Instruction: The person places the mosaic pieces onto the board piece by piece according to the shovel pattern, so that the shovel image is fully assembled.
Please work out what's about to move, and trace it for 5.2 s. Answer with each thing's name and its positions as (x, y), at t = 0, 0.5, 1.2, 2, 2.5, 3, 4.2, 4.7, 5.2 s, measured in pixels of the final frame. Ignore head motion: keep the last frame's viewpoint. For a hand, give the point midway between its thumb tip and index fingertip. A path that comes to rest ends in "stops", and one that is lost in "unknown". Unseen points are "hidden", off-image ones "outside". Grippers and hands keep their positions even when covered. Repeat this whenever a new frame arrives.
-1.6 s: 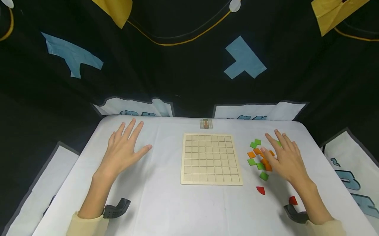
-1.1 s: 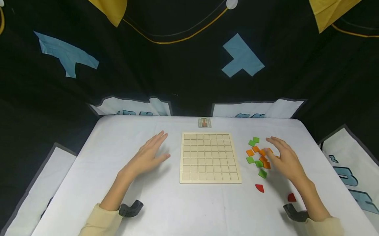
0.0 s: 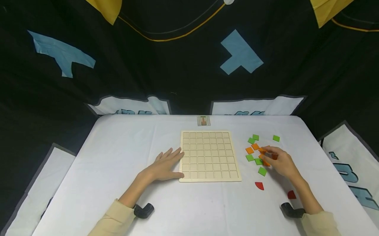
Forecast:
green square tile: (258, 161) (258, 161) (258, 160) (245, 145) (230, 138) (218, 134) (213, 134) stops
right hand: (257, 152) (253, 160) (253, 160) (240, 146) (225, 137) (213, 133) (208, 134) (208, 134) (215, 130)

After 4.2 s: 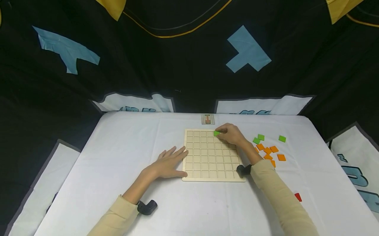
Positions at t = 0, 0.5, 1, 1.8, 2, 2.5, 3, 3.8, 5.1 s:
green square tile: (261, 137) (261, 137) (261, 137) (261, 137) (261, 137) (261, 138) (261, 137) (238, 130) (212, 133)
right hand: (212, 133) (212, 133) (219, 129) (251, 134) (254, 136) (254, 138) (255, 136) (232, 130) (206, 133)

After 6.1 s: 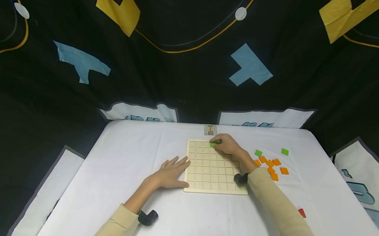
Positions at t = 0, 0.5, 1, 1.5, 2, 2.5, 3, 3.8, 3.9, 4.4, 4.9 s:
green square tile: (259, 153) (259, 153) (259, 153) (259, 153) (259, 153) (259, 153) (254, 149) (234, 141) (230, 141) (218, 141) (211, 142)
right hand: (207, 144) (207, 144) (210, 140) (232, 137) (248, 146) (253, 152) (249, 149) (228, 140) (225, 140) (212, 141) (206, 142)

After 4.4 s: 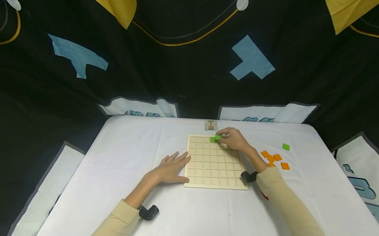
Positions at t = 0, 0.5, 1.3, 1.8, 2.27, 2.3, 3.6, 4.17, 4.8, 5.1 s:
green square tile: (218, 137) (211, 138) (207, 139) stops
right hand: (213, 136) (206, 138) (201, 138) (201, 138) (201, 139) (201, 139) (245, 134) (262, 144) (260, 153) (260, 153)

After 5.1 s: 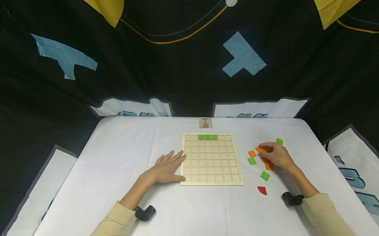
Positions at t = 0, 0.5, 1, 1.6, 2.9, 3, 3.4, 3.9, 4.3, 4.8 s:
orange square tile: (259, 149) (259, 148) (259, 148) (251, 142) (212, 141) (211, 142) stops
right hand: (254, 149) (254, 149) (254, 148) (245, 143) (207, 140) (206, 141) (204, 142) (204, 142) (207, 141) (223, 138)

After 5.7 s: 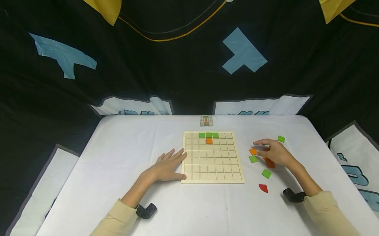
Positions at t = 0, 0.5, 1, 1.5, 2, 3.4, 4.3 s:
orange square tile: (253, 151) (253, 151) (253, 151) (252, 149) (241, 145) (211, 147) (210, 147)
right hand: (249, 148) (250, 150) (248, 149) (246, 149) (236, 145) (206, 147) (205, 146)

